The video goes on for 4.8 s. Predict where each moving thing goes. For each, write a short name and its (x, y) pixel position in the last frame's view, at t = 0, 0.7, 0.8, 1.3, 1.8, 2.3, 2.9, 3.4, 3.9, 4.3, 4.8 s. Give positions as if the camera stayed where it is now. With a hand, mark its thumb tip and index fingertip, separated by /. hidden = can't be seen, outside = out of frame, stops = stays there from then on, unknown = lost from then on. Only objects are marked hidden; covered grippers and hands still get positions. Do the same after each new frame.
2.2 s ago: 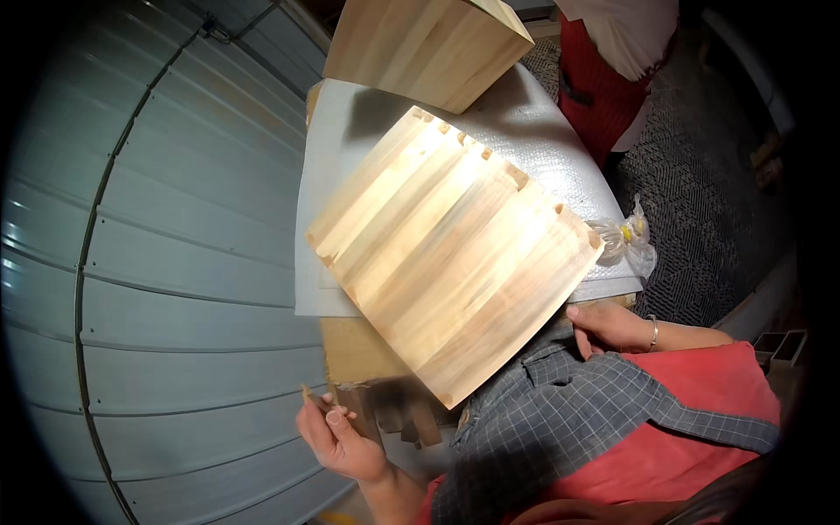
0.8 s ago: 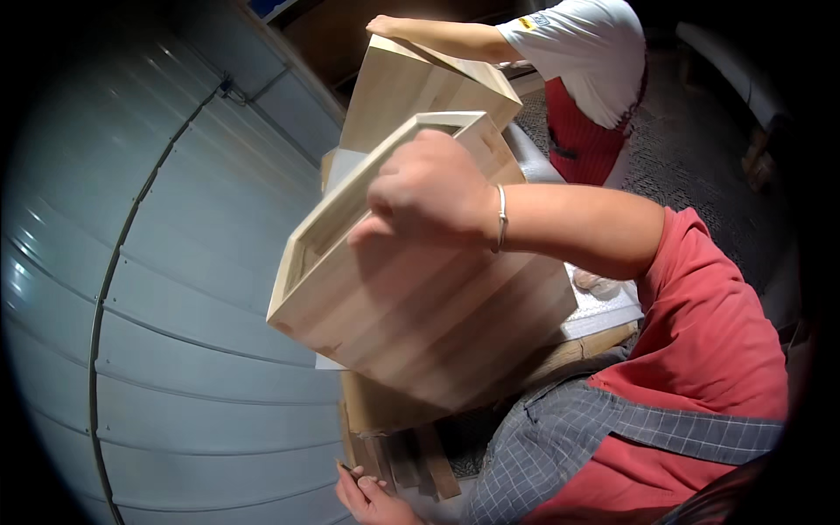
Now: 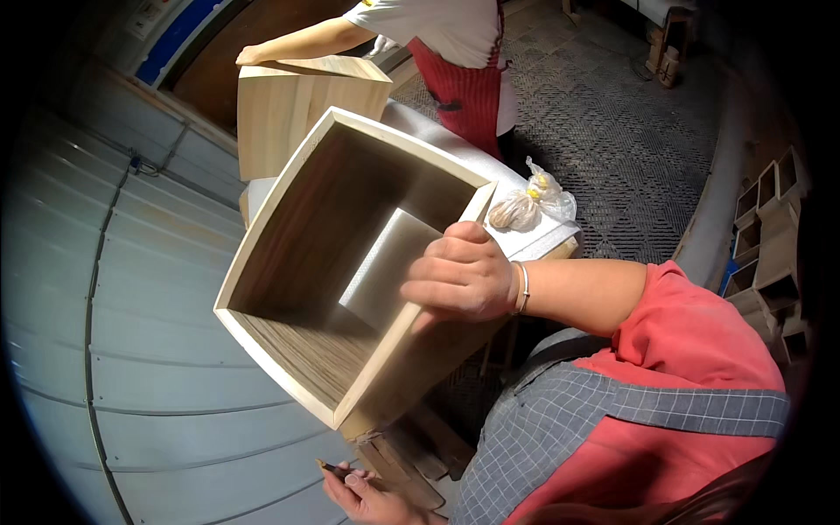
open-ended wooden box with putty patches: (357, 269) (348, 238) (337, 245) (346, 228) stops
putty knife with wooden handle: (344, 475) (381, 408) (385, 416) (428, 353) (379, 300) (290, 273) (290, 263) (294, 264) (294, 259) (309, 255) (307, 250)
left hand: (351, 472)/(333, 461) (382, 410)/(359, 387) (369, 408)/(346, 381) (394, 334)/(405, 296) (336, 298)/(324, 267) (249, 249)/(247, 225) (250, 256)/(247, 223) (262, 263)/(254, 227) (264, 263)/(253, 225) (285, 259)/(282, 224) (285, 258)/(283, 221)
right hand: (414, 323)/(415, 288) (380, 238)/(364, 237) (406, 236)/(385, 230) (459, 278)/(422, 274) (468, 169)/(439, 159) (442, 152)/(415, 141) (432, 156)/(418, 146) (434, 156)/(411, 154) (443, 151)/(431, 141) (462, 157)/(439, 159) (459, 152)/(450, 153)

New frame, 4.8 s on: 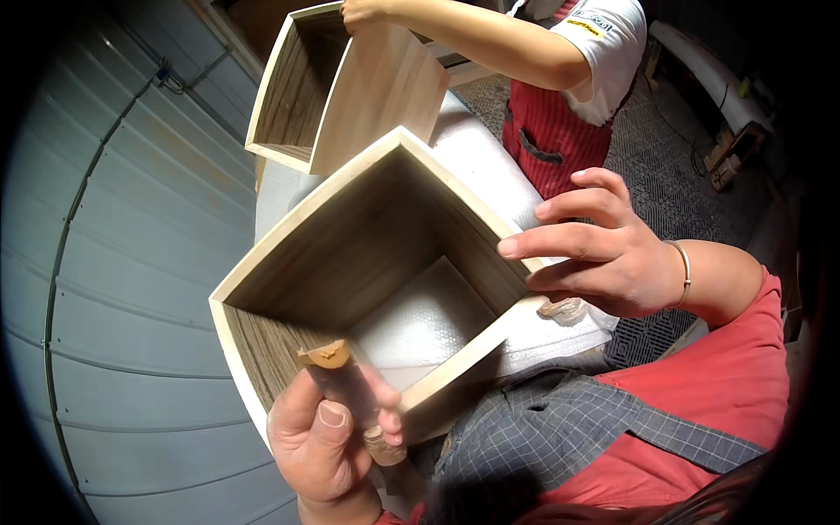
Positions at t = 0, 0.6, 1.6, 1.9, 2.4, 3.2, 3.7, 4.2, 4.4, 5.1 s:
putty knife with wooden handle: (354, 400) (345, 392) (364, 388) (369, 378) (244, 493) (334, 522) (345, 521) (362, 519) stops
left hand: (322, 406)/(321, 332) (310, 402)/(305, 325) (333, 397)/(338, 325) (339, 381)/(360, 305) (219, 501)/(176, 463) (308, 520)/(299, 495) (315, 517)/(320, 496) (329, 509)/(328, 473) (331, 504)/(329, 477) (331, 508)/(329, 482)
right hand: (564, 288)/(557, 289) (571, 299)/(563, 266) (569, 289)/(553, 270) (575, 277)/(566, 257) (578, 246)/(574, 234) (338, 449)/(289, 432) (318, 465)/(285, 433) (379, 480)/(319, 496) (378, 478)/(325, 492) (325, 457)/(294, 435)

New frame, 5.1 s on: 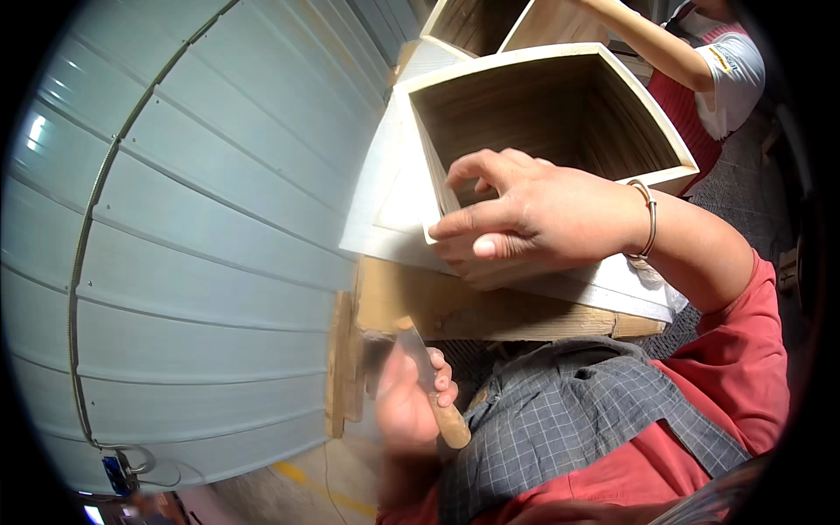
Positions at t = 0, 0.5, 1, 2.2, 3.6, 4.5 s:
open-ended wooden box with putty patches: (541, 151) (541, 151) (541, 151) (527, 160) (560, 137) (529, 159)
putty knife with wooden handle: (432, 383) (429, 384) (430, 386) (420, 349) hidden hidden
left hand: (402, 362)/(413, 331) (401, 362)/(408, 329) (402, 363)/(413, 333) (419, 335)/(411, 297) (507, 199)/(509, 198) (501, 238)/(503, 232)
right hand: (483, 257)/(446, 233) (481, 250)/(457, 226) (480, 255)/(450, 224) (446, 280)/(442, 246) (591, 130)/(601, 126) (559, 224)/(568, 217)

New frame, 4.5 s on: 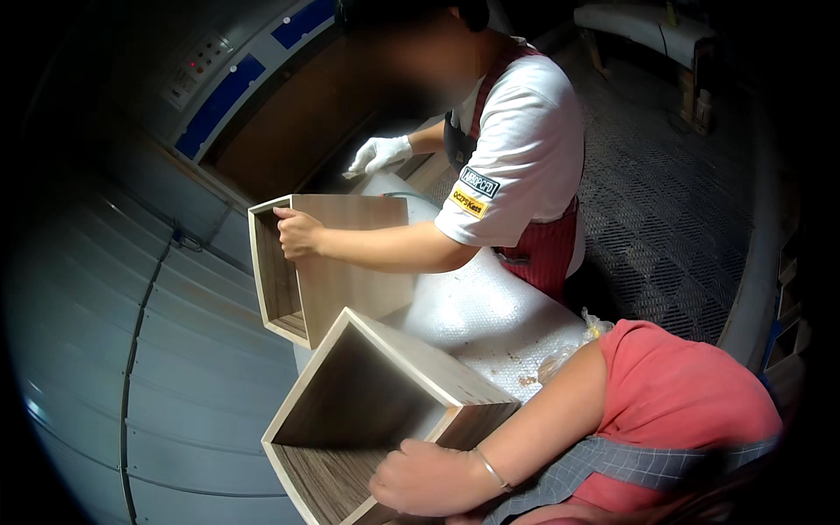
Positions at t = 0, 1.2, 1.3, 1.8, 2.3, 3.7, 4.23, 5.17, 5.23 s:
open-ended wooden box with putty patches: (381, 420) outside outside hidden (750, 446) (763, 394) (780, 327) hidden hidden
left hand: (429, 449)/(432, 439) (467, 496)/(473, 483) (466, 500)/(472, 487) (600, 461)/(610, 449) (670, 457)/(673, 438) (570, 440)/(575, 424) (580, 409)/(585, 396) (759, 259)/(759, 264) (764, 254)/(764, 260)
right hand: (398, 493)/(402, 484) outside outside unknown

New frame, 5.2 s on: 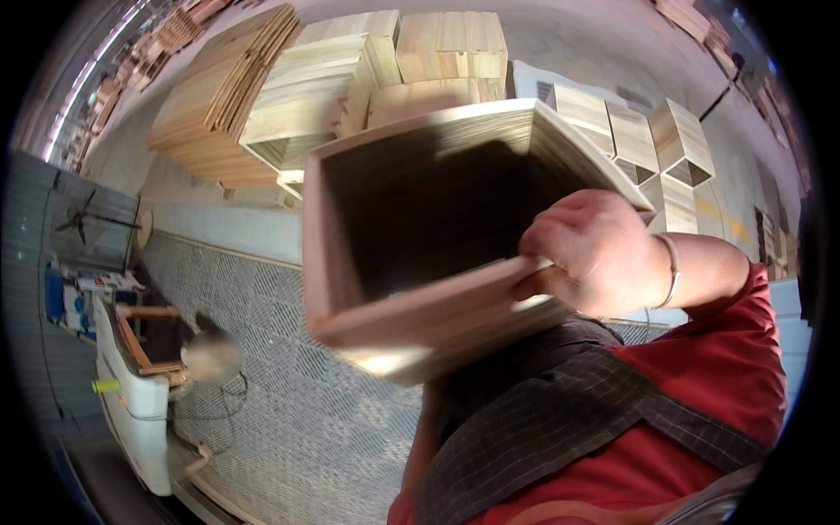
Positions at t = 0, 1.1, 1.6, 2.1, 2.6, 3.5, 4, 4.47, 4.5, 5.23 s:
open-ended wooden box with putty patches: (459, 239) (447, 68) (429, 20) (431, 6) outside (524, 59) hidden hidden hidden hidden
left hand: (460, 363)/(456, 349) (426, 198)/(435, 183) (410, 109)/(419, 102) (412, 79)/(417, 74) (390, 72)/(399, 70) (441, 205)/(453, 218) (553, 270)/(557, 287) (621, 294)/(619, 309) (625, 294)/(623, 309) (703, 288)/(702, 301)
right hand: (528, 282)/(544, 260) outside/(516, 5) outside outside (377, 102)/(357, 90) (335, 200)/(341, 161) (622, 321)/(633, 272) (720, 321)/(725, 289) (723, 317)/(728, 286) (776, 287)/(772, 263)

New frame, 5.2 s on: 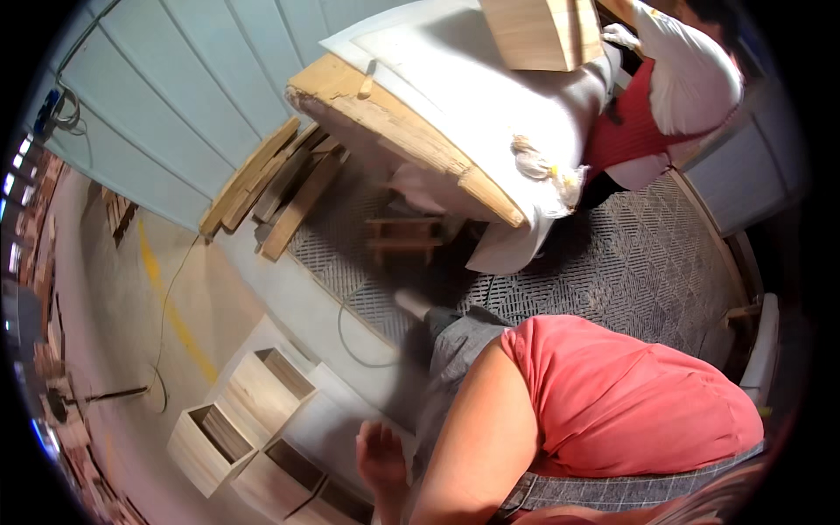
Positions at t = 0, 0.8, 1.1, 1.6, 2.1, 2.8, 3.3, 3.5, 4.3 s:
open-ended wooden box with gray streaks: (269, 391) (269, 391) (269, 391) (266, 387) (279, 340) (224, 296) (384, 61) (476, 21) (476, 42)
left hand: (358, 439)/(367, 426) (349, 408)/(344, 409) (300, 390)/(275, 397) (275, 401)/(256, 399) (278, 387)/(280, 386) (232, 383)/(220, 366) (301, 259)/(305, 243) (372, 209)/(380, 204) (340, 111)/(342, 114)
right hand: outside (474, 321)/(469, 290) (482, 353)/(475, 311) (465, 354)/(463, 311) (283, 264)/(308, 265) (276, 303)/(249, 246) (348, 108)/(341, 46) (411, 61)/(408, 23) (431, 80)/(427, 60)

